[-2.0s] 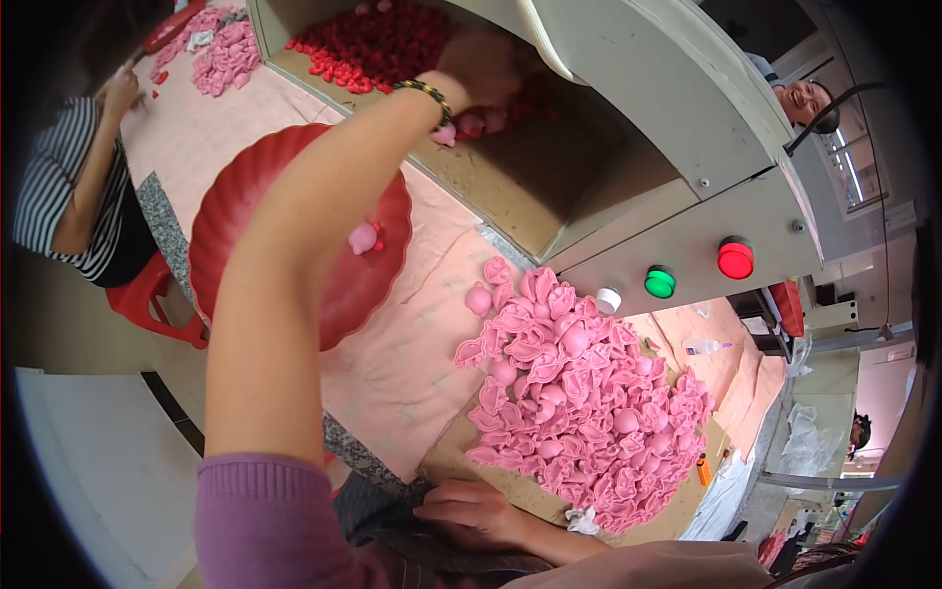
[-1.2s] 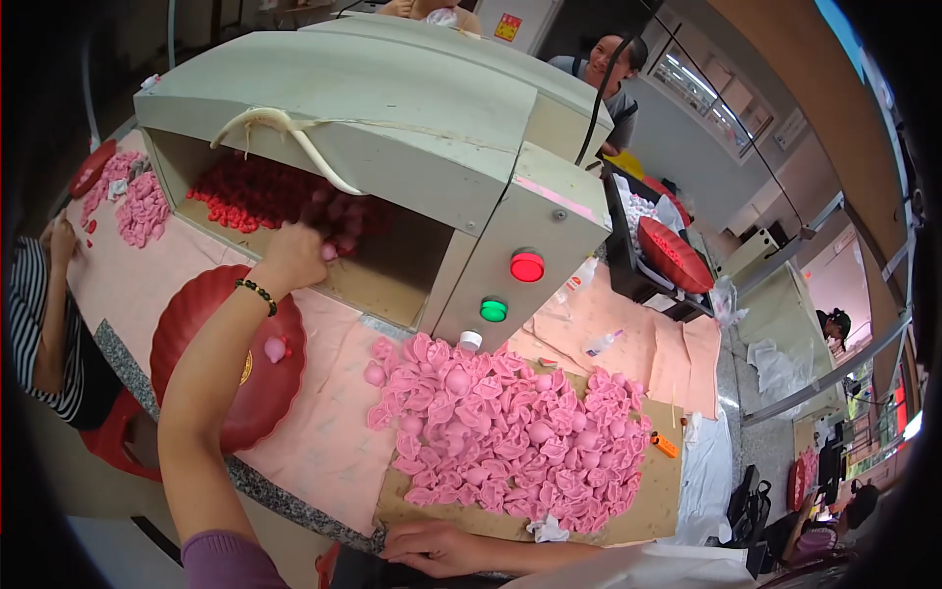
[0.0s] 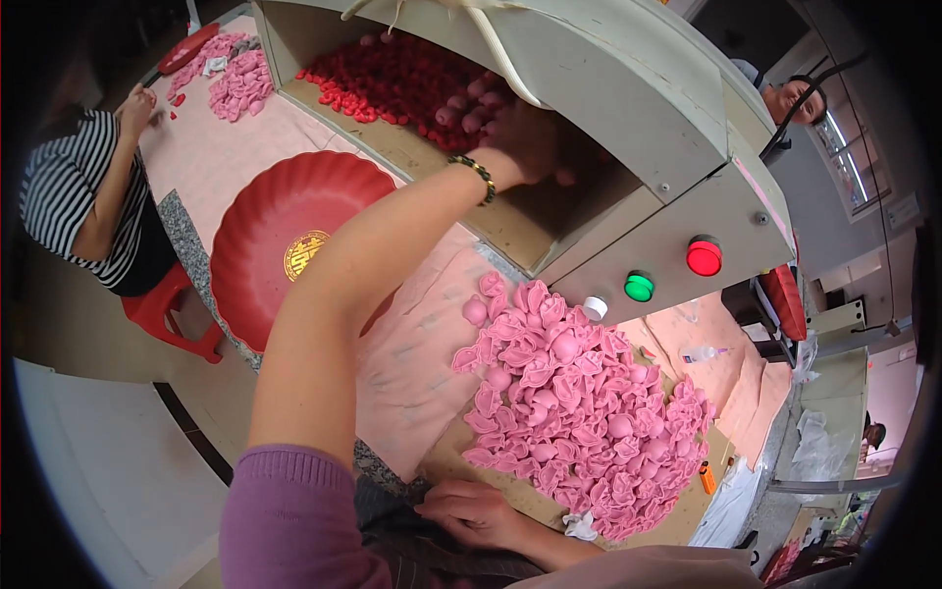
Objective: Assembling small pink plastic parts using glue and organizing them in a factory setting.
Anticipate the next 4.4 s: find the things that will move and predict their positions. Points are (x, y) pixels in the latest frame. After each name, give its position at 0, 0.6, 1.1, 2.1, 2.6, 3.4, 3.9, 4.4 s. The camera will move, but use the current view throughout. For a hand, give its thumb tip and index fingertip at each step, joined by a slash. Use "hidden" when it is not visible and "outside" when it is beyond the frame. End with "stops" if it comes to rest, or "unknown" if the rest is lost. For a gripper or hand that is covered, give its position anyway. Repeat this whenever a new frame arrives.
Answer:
bunch of round pink plastic parts: (474, 106) (474, 106) (474, 106) (488, 105) (577, 166) stops
left hand: (554, 162)/(541, 129) (463, 112)/(477, 92) (468, 111)/(475, 94) (489, 173)/(497, 149) (556, 176)/(560, 167) (482, 104)/(490, 87) (490, 122)/(496, 94) (481, 108)/(491, 86)

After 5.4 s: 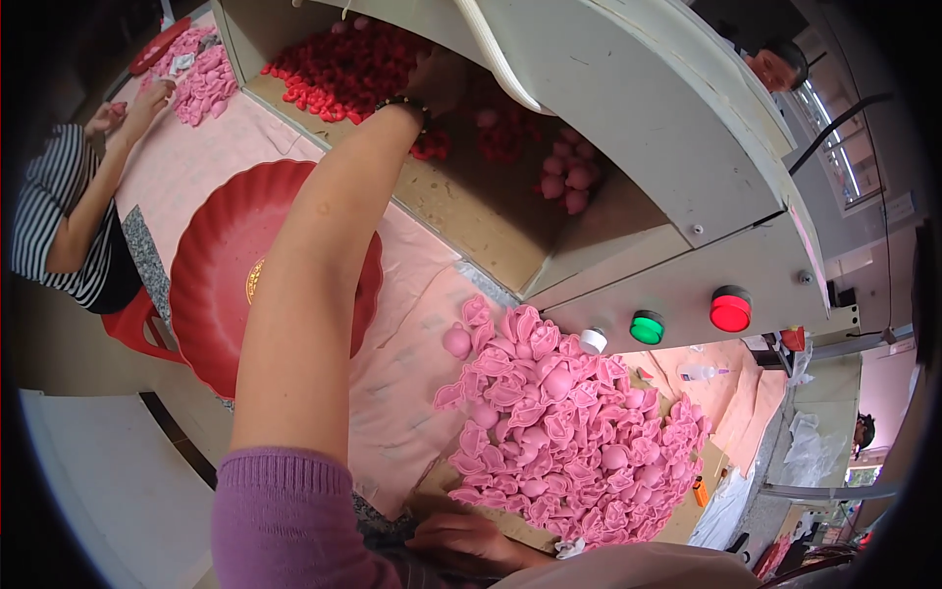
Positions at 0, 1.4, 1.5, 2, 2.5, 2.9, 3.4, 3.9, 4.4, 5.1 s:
left hand: (457, 74)/(458, 55) (529, 113)/(535, 104) (533, 114)/(540, 107) (490, 98)/(494, 91) (543, 160)/(548, 156) (504, 159)/(505, 143) outside unknown
right hand: (431, 554)/(410, 543) (424, 550)/(407, 541) (425, 547)/(409, 540) (422, 542)/(409, 539) (429, 534)/(418, 532) (421, 531)/(416, 528) outside unknown

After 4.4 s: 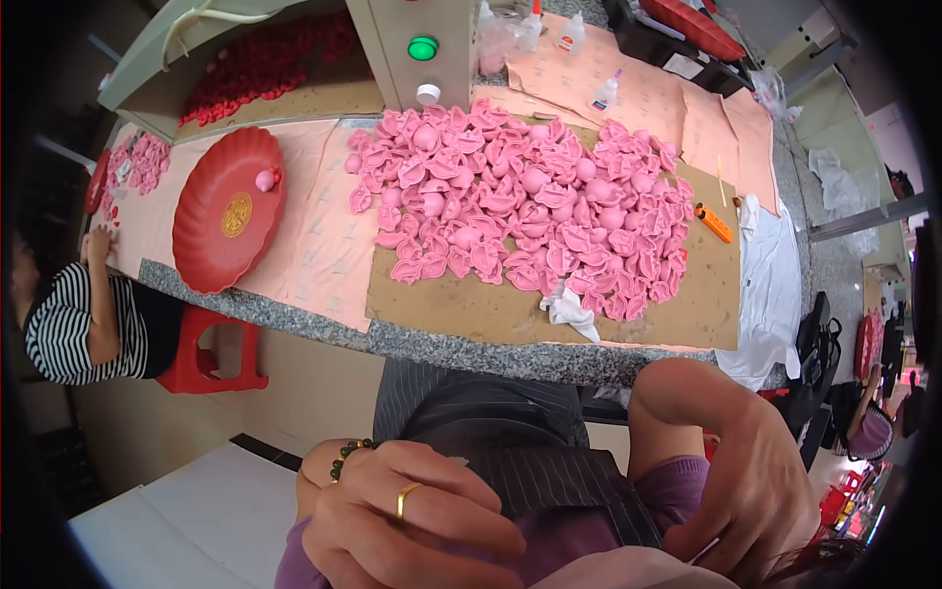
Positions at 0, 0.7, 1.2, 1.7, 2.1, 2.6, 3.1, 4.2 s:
left hand: outside (508, 526)/(479, 510) (348, 131)/(333, 120) (341, 132)/(330, 123) (342, 131)/(332, 120) (315, 131)/(305, 121) (546, 578)/(577, 570) (564, 531)/(548, 532)
right hand: (770, 574)/(752, 551) (682, 542)/(651, 534) (552, 495)/(492, 482) (534, 480)/(440, 469) (525, 516)/(450, 490) (540, 552)/(507, 525) (581, 494)/(571, 471) (554, 546)/(494, 562)

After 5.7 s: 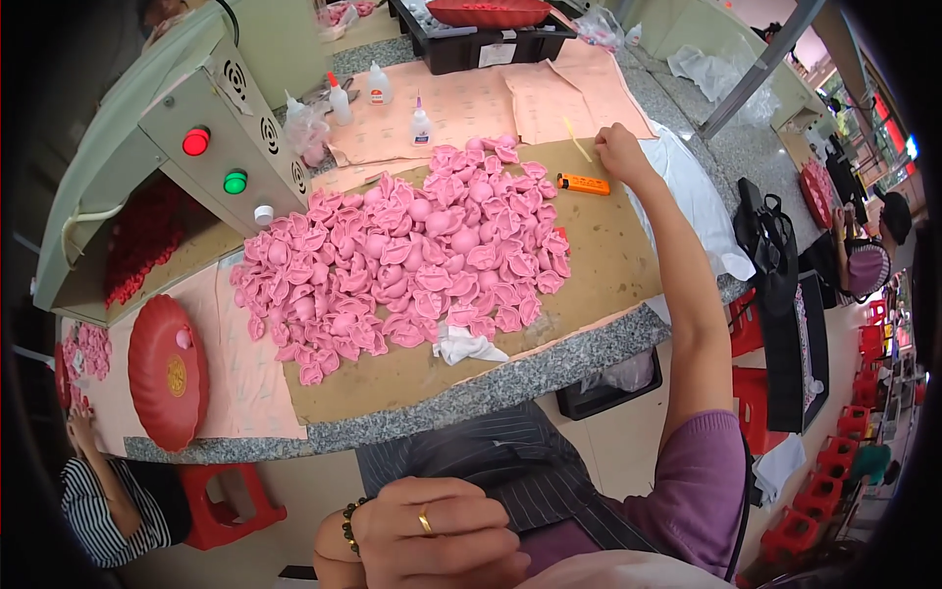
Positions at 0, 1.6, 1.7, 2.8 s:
left hand: outside/(510, 569) outside outside outside
right hand: (602, 142)/(601, 143) (642, 176)/(638, 168) (640, 182)/(635, 177) (739, 433)/(758, 503)

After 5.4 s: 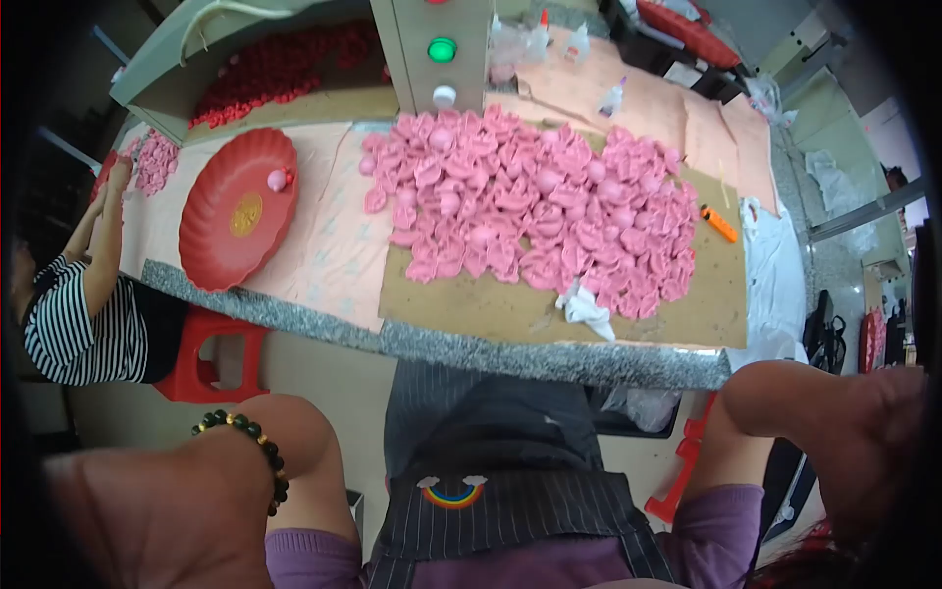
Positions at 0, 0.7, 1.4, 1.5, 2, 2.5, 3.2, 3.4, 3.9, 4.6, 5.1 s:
small glue bottle with purple nozzle: (612, 99) (621, 101) (524, 347) (508, 330) (502, 322) (502, 344) (498, 348) (496, 331) (508, 300) (584, 284) (493, 369)
handful of small red plastic pieces: hidden hidden hidden hidden hidden hidden hidden (310, 71) (363, 225) (498, 277) (472, 291)
small red plastic bow: hidden hidden hidden hidden hidden hidden hidden hidden (346, 175) (374, 212) (377, 211)

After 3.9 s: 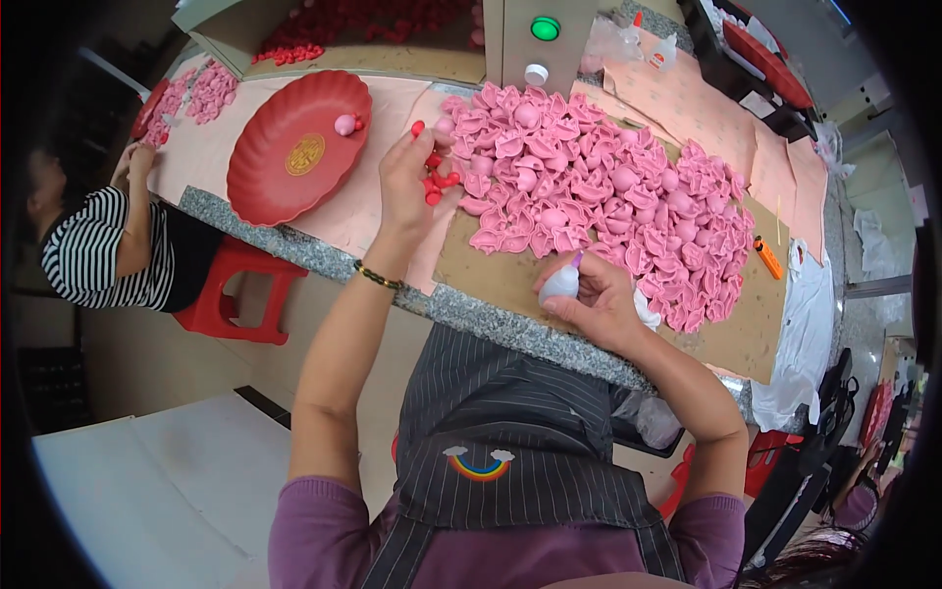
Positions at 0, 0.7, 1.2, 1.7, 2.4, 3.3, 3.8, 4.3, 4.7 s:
small glue bottle with purple nozzle: (561, 284) (641, 283) (534, 350) (575, 312) (605, 305) (616, 311) (591, 304) (636, 302) (604, 314)
handful of small red plastic pieces: (439, 180) (570, 260) (550, 268) stops
pink plastic shell piece: (484, 240) (484, 240) (484, 240) (484, 240) (477, 239) (525, 287) (546, 306) (516, 297) (512, 292)
small red plastic bow: (418, 128) (446, 170) (447, 169) (431, 179) hidden hidden hidden hidden hidden
left hand: (419, 128)/(445, 137) (567, 286)/(588, 268) (452, 183)/(457, 154) (442, 192)/(446, 181) (482, 249)/(483, 226) (523, 304)/(529, 267) (539, 330)/(551, 286) (516, 323)/(519, 275) (504, 305)/(511, 270)
right hand: (548, 307)/(546, 285) (629, 293)/(629, 266) (527, 362)/(531, 339) (564, 327)/(571, 304) (587, 320)/(593, 291) (614, 325)/(597, 297) (589, 315)/(574, 291) (617, 293)/(619, 277) (600, 299)/(602, 290)

